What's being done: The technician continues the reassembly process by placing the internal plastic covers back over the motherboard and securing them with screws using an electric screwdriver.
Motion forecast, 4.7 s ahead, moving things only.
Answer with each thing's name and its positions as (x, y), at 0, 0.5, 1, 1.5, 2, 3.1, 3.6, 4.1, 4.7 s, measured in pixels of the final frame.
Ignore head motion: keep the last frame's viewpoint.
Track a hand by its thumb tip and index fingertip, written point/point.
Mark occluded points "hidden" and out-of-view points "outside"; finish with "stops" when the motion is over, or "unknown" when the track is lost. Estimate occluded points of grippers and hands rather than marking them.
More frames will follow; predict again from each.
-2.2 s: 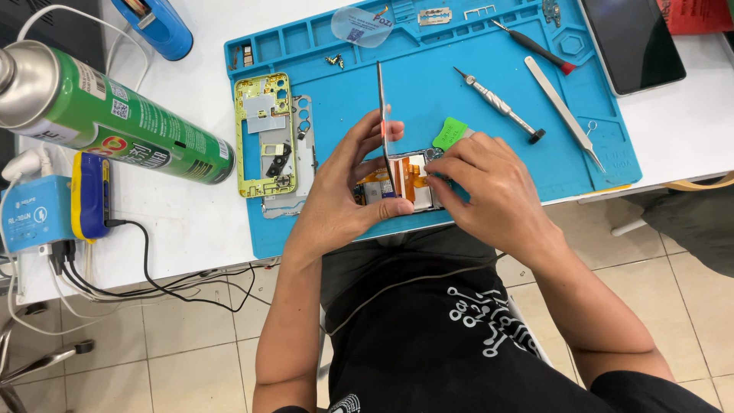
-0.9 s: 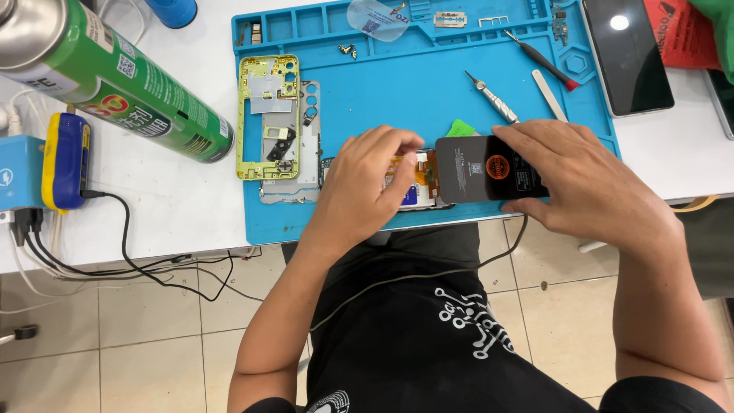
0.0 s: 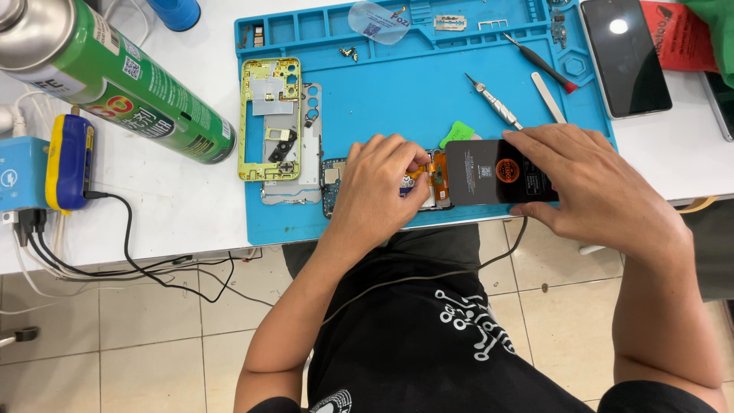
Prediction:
phone display panel with copper-colored back: (513, 171) (512, 172) (513, 172) (534, 165) (499, 163) (455, 22) (426, 25) stops
dark USB charging cable: (507, 255) (507, 255) (507, 255) (507, 255) (507, 255) (507, 255) (507, 255) (525, 239) (513, 237)
left hand: (424, 175)/(423, 171) (421, 175)/(420, 172) (427, 174)/(422, 166) (439, 178)/(451, 153) (457, 142)/(451, 143) (425, 25)/(422, 13) (367, 22)/(372, 23) (405, 85)/(413, 34) (415, 219)/(410, 140)
right hand: (518, 213)/(508, 137) (518, 212)/(508, 137) (522, 213)/(513, 136) (532, 211)/(544, 122) (485, 192)/(518, 123) (544, 137)/(577, 101) (540, 139)/(563, 110) (471, 184)/(467, 166) (456, 182)/(456, 172)

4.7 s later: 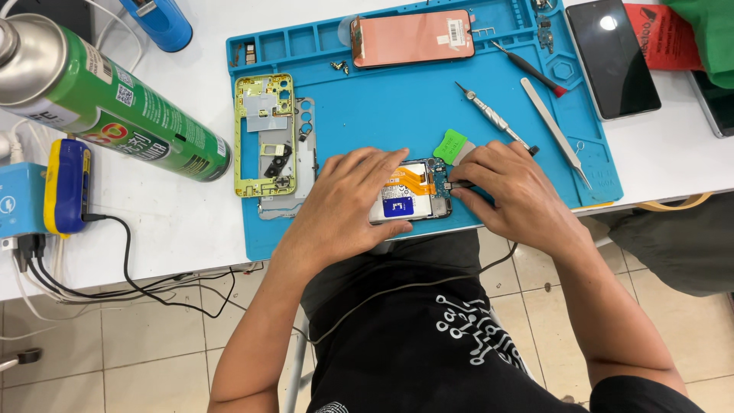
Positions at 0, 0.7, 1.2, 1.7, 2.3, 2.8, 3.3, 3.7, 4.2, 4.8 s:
open phone chassis with motherboard and battery: (385, 192) (385, 192) (385, 192) (400, 177) (433, 221) (432, 236) (438, 245) (438, 249) (444, 253) (436, 248)
dark USB charging cable: (512, 247) (508, 249) (514, 252) (486, 274) stops
left hand: (413, 229)/(405, 151) (413, 225)/(406, 157) (407, 228)/(409, 158) (420, 213)/(399, 130) (423, 204)/(414, 150) (424, 201)/(417, 167) (423, 206)/(426, 192) (417, 208)/(421, 200) (417, 213)/(428, 186) (420, 205)/(421, 178)
right hand: (453, 191)/(452, 181) (452, 190)/(451, 183) (467, 191)/(469, 172) (453, 192)/(456, 153) (453, 175)/(457, 157) (437, 196)/(436, 169) (442, 206)/(438, 185) (443, 213)/(439, 191) (447, 208)/(442, 197) (438, 200)/(432, 189)

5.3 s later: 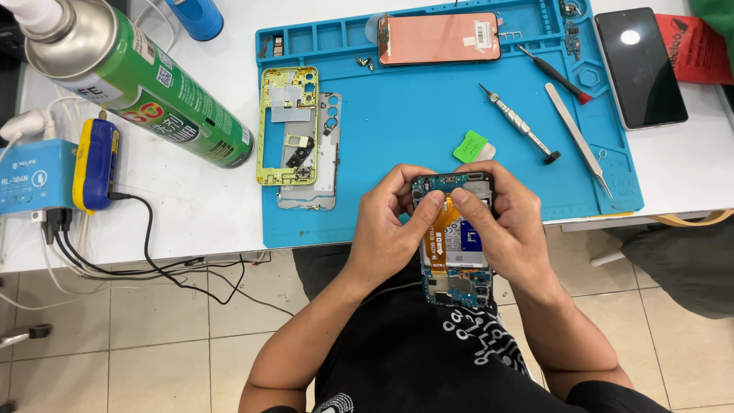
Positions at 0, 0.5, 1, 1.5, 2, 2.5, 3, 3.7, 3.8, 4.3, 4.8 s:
open phone chassis with motherboard and battery: (454, 239) (422, 170) (462, 183) (440, 206) (431, 207) (380, 261) (370, 261) (376, 251) (378, 248) (400, 207) (400, 208)
tiny black camera module: (328, 131) (328, 131) (328, 131) (328, 131) (328, 131) (328, 131) (322, 130) (329, 120) (348, 112) (417, 105) (404, 137)
left hand: (441, 192)/(440, 178) (364, 145)/(374, 150) (437, 209)/(434, 186) (440, 177)/(448, 166) (426, 178)/(432, 177) (381, 225)/(390, 229) (373, 228)/(375, 236) (373, 220)/(384, 219) (375, 216)/(386, 213) (396, 179)/(398, 170) (396, 176)/(399, 180)
right hand: (457, 192)/(450, 179) (493, 219)/(462, 171) (517, 153)/(507, 126) (474, 184)/(474, 157) (462, 183)/(461, 156) (371, 126)/(361, 120) (329, 129)/(320, 125) (338, 116)/(335, 117) (354, 106)/(349, 111) (421, 99)/(413, 96) (408, 136)/(390, 124)

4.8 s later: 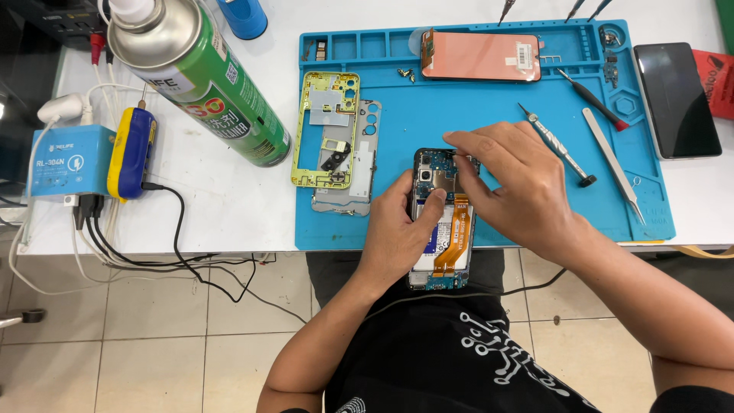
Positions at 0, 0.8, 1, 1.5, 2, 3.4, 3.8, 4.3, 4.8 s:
tiny black camera module: (454, 150) (452, 156) (452, 157) (451, 160) (455, 161) (442, 157) (443, 156) (444, 158) (436, 153)
right hand: (461, 150)/(447, 137) (458, 157)/(438, 139) (464, 159)/(437, 145) (454, 157)/(445, 167) (454, 170)/(445, 167) (468, 161)/(454, 177) (471, 186)/(458, 178) (456, 202)/(455, 181) (444, 204)/(445, 193)

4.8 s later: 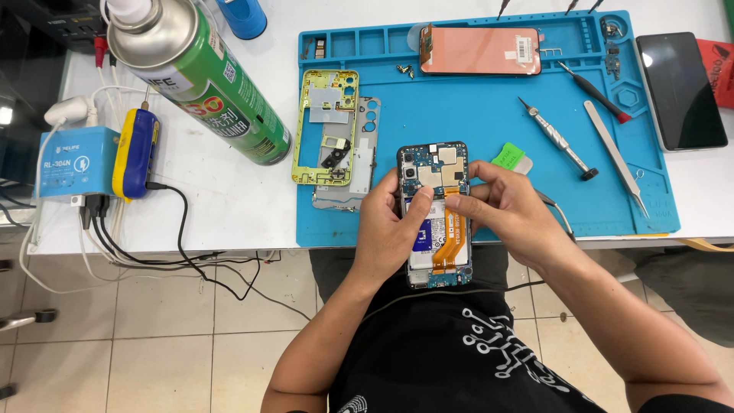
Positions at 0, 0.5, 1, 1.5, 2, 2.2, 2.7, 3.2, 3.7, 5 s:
open phone chassis with motherboard and battery: (436, 215) (438, 212) (439, 214) (442, 212) (446, 204) (447, 202) (435, 212) (457, 191) (487, 173) (459, 200)
tiny black camera module: (432, 149) (431, 146) (431, 146) (431, 147) (422, 142) (413, 143) (422, 145) (442, 111) (465, 97) (419, 141)
yellow-green plastic phone frame: (326, 127) (326, 127) (326, 127) (326, 127) (326, 127) (326, 127) (326, 127) (326, 127) (328, 126) (347, 93)
left hand: (432, 187)/(437, 174) (430, 188)/(435, 168) (431, 191)/(437, 172) (427, 196)/(437, 178) (421, 192)/(426, 167) (416, 195)/(421, 169) (420, 195)/(427, 172) (444, 170)/(439, 139) (320, 172)/(300, 156) (297, 157)/(335, 138)
right hand: (441, 200)/(442, 189) (450, 193)/(453, 183) (453, 191)/(453, 181) (504, 165)/(466, 176) (544, 151)/(456, 174) (581, 148)/(479, 175) (477, 159)/(511, 123) (482, 169)/(467, 153) (503, 161)/(486, 145) (449, 196)/(476, 151)

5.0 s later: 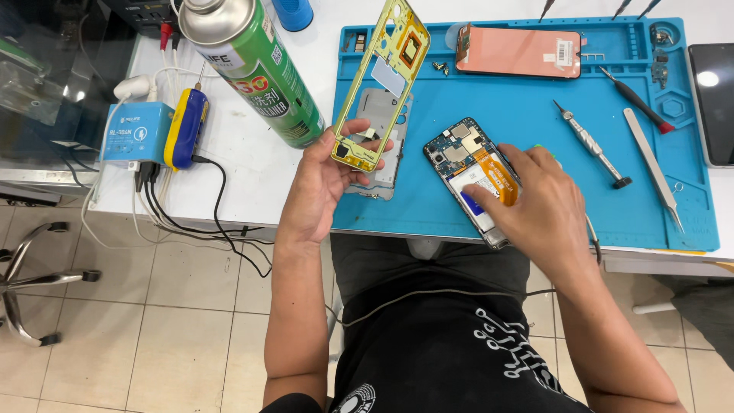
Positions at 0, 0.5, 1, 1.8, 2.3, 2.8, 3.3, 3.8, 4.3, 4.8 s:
open phone chassis with motherboard and battery: (478, 184) (457, 194) stops
yellow-green plastic phone frame: (382, 84) (379, 92) (387, 98) (363, 90) (370, 90) (378, 95) (352, 88) (363, 91) (391, 80) (420, 111)
black and silver speaker module: (369, 135) hidden hidden (359, 145) (357, 146) (355, 146) (352, 147) (359, 145) stops
left hand: (330, 136)/(367, 124) (329, 131)/(375, 134) (337, 128)/(378, 139) (315, 126)/(357, 125) (319, 125)/(363, 129) (326, 129)/(366, 145) (301, 133)/(348, 128) (306, 134)/(357, 134) (364, 154)/(372, 126) (415, 180)/(361, 133)
right hand: (472, 189)/(504, 148) (453, 196)/(499, 158) (397, 131)/(384, 124) (391, 138)/(382, 141) (374, 131)/(361, 124) (347, 130)/(343, 132) (388, 134)/(381, 132) (400, 119)/(396, 121) (425, 103)/(409, 101) (450, 85)/(432, 84)

